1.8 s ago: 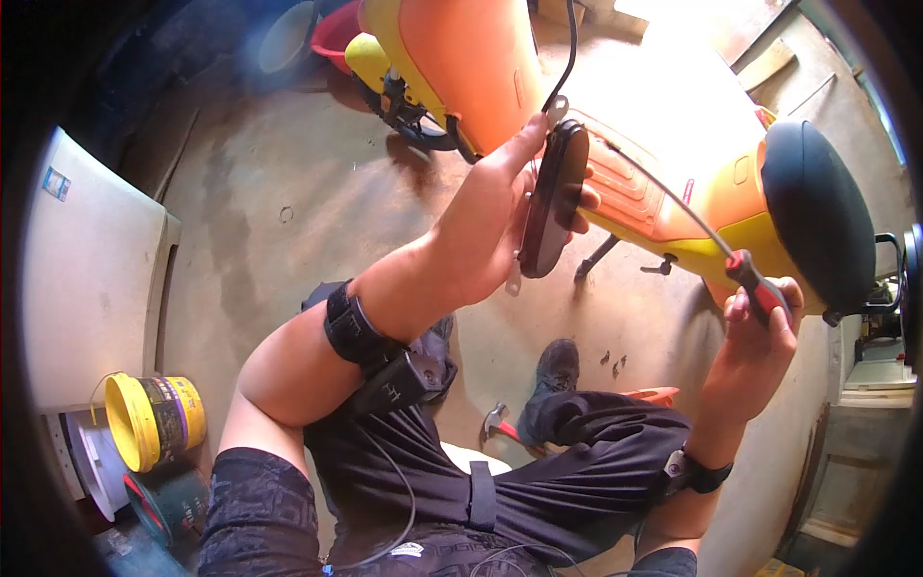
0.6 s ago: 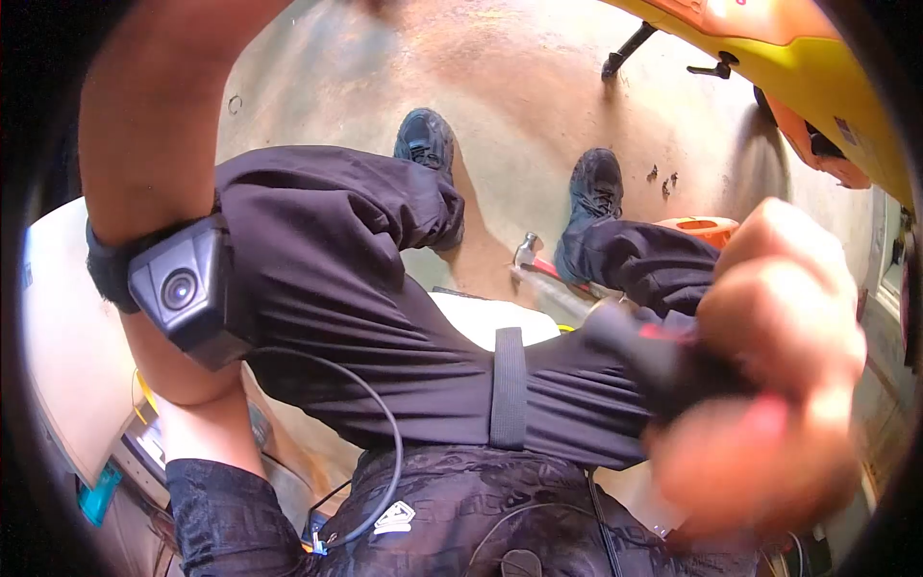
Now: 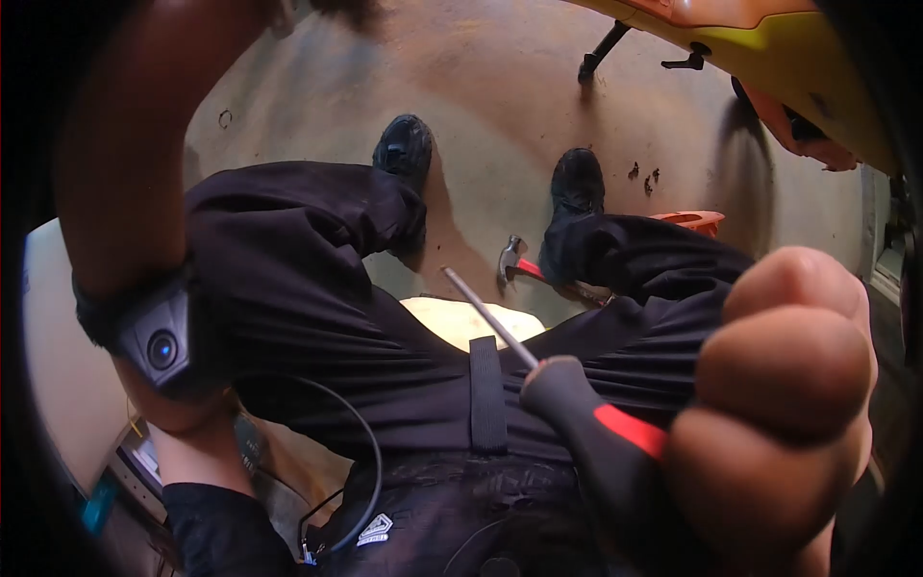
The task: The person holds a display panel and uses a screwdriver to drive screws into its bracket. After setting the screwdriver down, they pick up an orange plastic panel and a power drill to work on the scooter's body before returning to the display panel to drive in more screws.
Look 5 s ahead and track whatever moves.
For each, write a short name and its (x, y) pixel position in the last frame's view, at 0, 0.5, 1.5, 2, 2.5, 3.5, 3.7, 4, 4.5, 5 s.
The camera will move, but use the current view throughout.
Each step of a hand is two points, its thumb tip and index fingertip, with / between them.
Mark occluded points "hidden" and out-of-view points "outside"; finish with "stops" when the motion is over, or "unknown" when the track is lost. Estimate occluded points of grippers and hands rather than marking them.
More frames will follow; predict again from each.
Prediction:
red and black screwdriver: (565, 395) (447, 222) hidden hidden (485, 181) (802, 279) (775, 296) (739, 291) (689, 287) (736, 301)
right hand: (548, 377)/(636, 408) (457, 222)/(459, 204) unknown

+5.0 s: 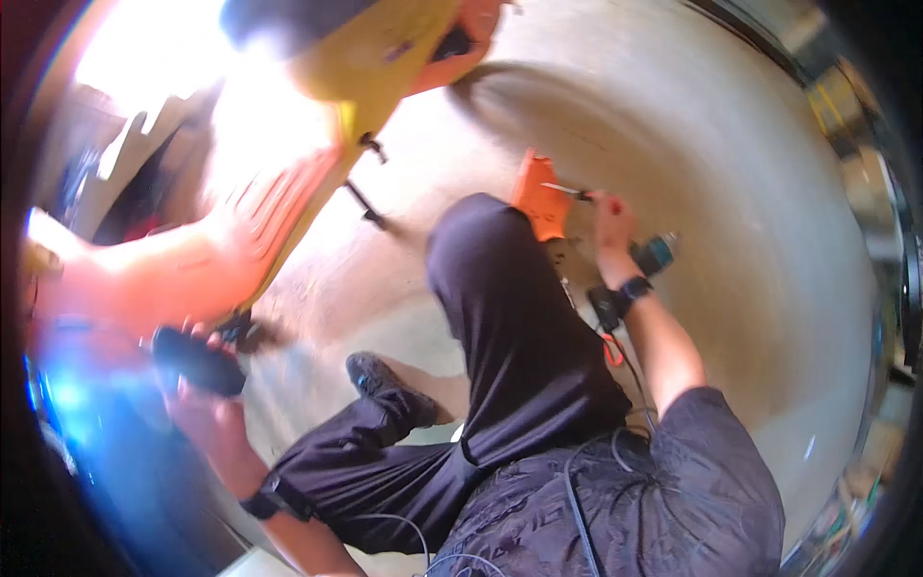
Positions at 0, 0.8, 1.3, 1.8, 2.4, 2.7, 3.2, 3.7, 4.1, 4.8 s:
black display panel with metal bracket: (199, 362) (181, 383) stops
red and black screwdriver: (583, 195) (240, 262) (267, 264) (272, 264) (277, 262) (267, 277) (259, 293) (266, 288) (258, 294) (252, 294)
left hand: (157, 355)/(175, 322) (148, 393)/(168, 351) (143, 383)/(174, 334) (147, 379)/(178, 331) (146, 379)/(175, 335) (146, 378)/(174, 336) stops
right hand: (596, 192)/(598, 201) (252, 213)/(235, 228) (266, 213)/(262, 223) (266, 213)/(271, 214) (268, 209)/(276, 208) (248, 230)/(264, 215) (247, 249)/(266, 256) (255, 255)/(274, 243) (251, 280)/(266, 237) (232, 270)/(258, 224)

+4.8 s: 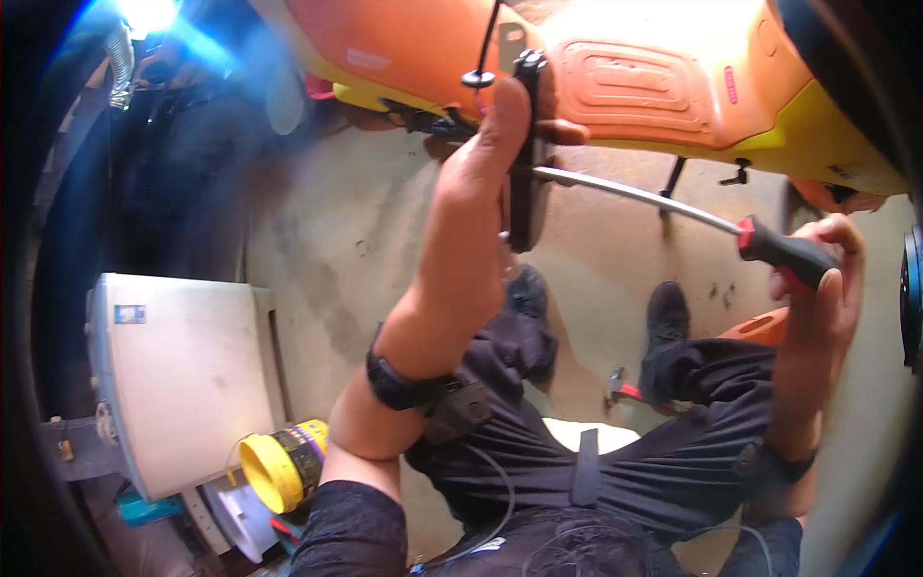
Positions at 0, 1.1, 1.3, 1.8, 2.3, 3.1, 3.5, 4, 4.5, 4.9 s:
black display panel with metal bracket: (531, 150) (529, 161) (528, 160) (524, 161) (526, 165) (526, 164) (521, 165) (520, 174) (519, 166) (526, 163)
left hand: (493, 83)/(563, 104) (502, 90)/(561, 131) (497, 86)/(561, 132) (494, 79)/(567, 134) (500, 84)/(572, 138) (507, 90)/(560, 124) (495, 84)/(565, 124) (499, 94)/(564, 104) (496, 85)/(556, 108) (500, 84)/(560, 116)
right hand: (843, 270)/(814, 218) (828, 253)/(804, 230) (837, 256)/(822, 229) (829, 262)/(807, 237) (822, 260)/(812, 230) (842, 264)/(808, 237) (858, 257)/(816, 228) (848, 271)/(807, 226) (842, 247)/(800, 225) (857, 270)/(811, 228)

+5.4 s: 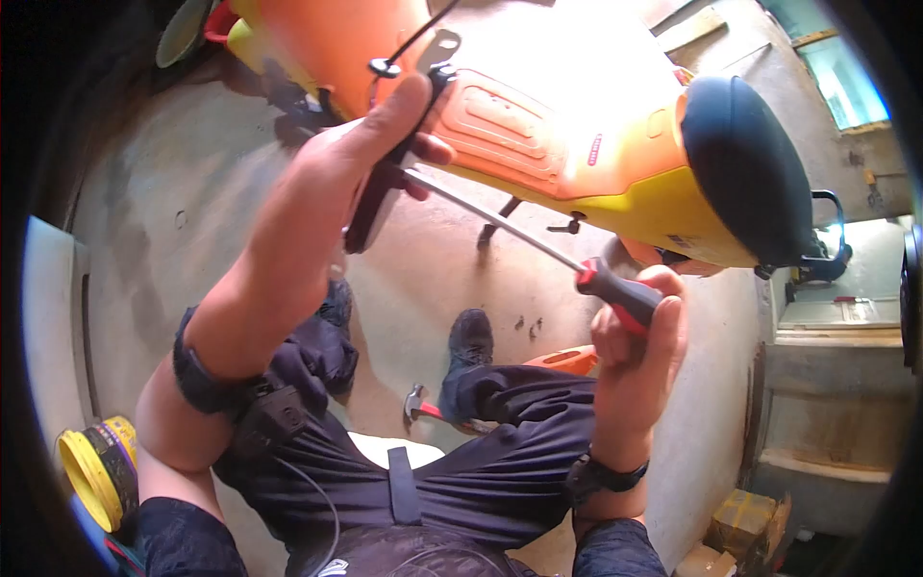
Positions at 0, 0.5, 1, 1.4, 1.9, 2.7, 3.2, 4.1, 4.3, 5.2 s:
right hand: (674, 304)/(649, 283) (702, 308)/(651, 270) (694, 296)/(650, 259) (679, 299)/(648, 271) (683, 302)/(643, 271) (701, 314)/(659, 271) (666, 308)/(639, 275) (671, 303)/(642, 275) (686, 299)/(652, 267) (688, 297)/(665, 267)

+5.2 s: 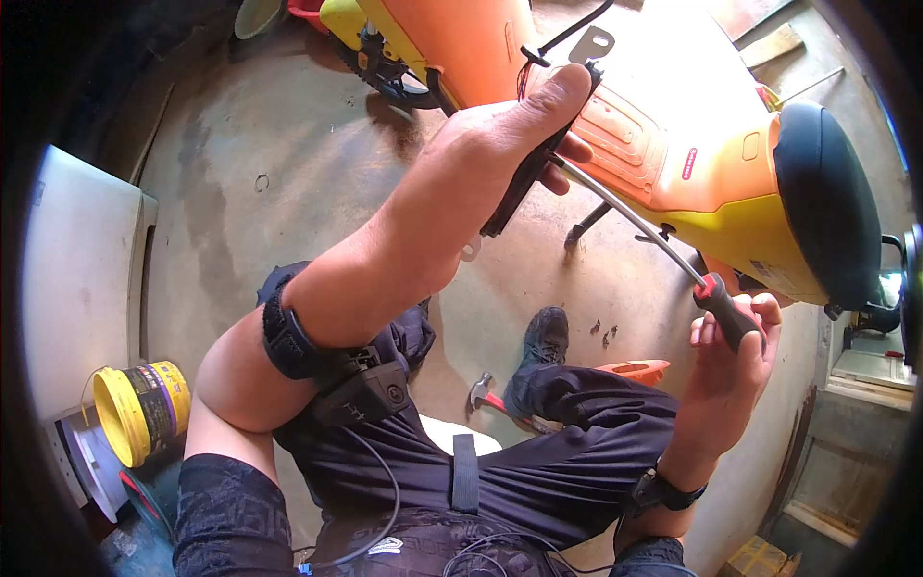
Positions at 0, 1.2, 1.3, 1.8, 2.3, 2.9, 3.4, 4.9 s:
left hand: (583, 74)/(599, 113) (585, 69)/(597, 139) (590, 69)/(599, 137) (584, 77)/(598, 144) (573, 64)/(599, 114) (578, 48)/(596, 144) (564, 76)/(585, 135) (565, 79)/(591, 132)
right hand: (782, 326)/(762, 293) (766, 326)/(734, 291) (794, 328)/(762, 291) (799, 343)/(763, 298) (789, 336)/(755, 294) (778, 322)/(739, 297) (749, 354)/(755, 310) (749, 365)/(765, 325)

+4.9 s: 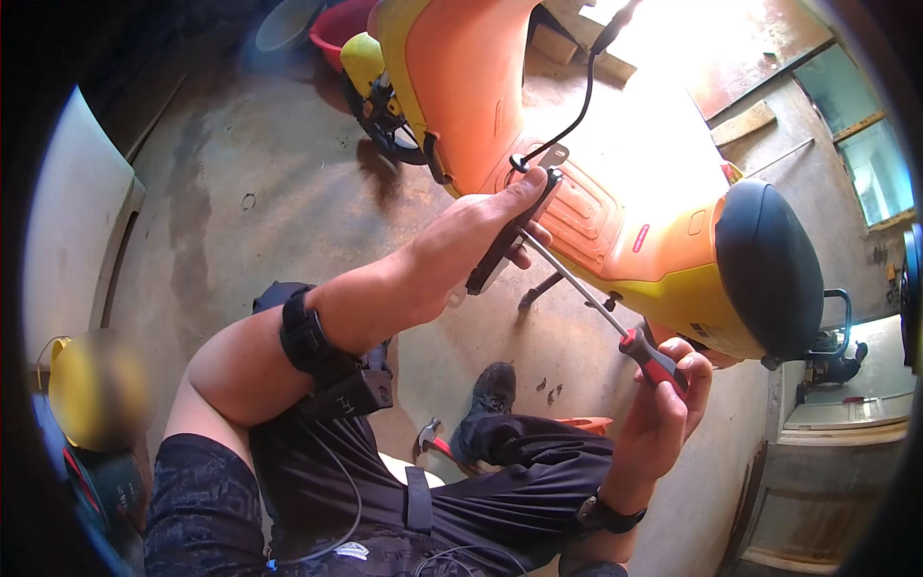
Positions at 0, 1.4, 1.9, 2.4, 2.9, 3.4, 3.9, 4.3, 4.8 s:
black display panel with metal bracket: (512, 234) (499, 206) (477, 206) (499, 223) (513, 235) (519, 242) (521, 244) (517, 242) (522, 248)
red and black screwdriver: (626, 336) (735, 364) (672, 490) (572, 484) (547, 471) (552, 470) (552, 473) (550, 486) (537, 487)
left hand: (539, 174)/(552, 212) (518, 147)/(528, 182) (490, 144)/(517, 185) (514, 165)/(545, 205) (535, 181)/(549, 219) (545, 189)/(557, 224) (546, 192)/(560, 226) (544, 193)/(555, 223) (551, 202)/(559, 227)
right hand: (668, 388)/(682, 360) (747, 420)/(758, 407) (668, 511)/(673, 501) (568, 491)/(569, 488) (546, 477)/(544, 473) (552, 478)/(546, 474) (551, 481)/(545, 478) (544, 496)/(545, 494) (534, 496)/(536, 494)

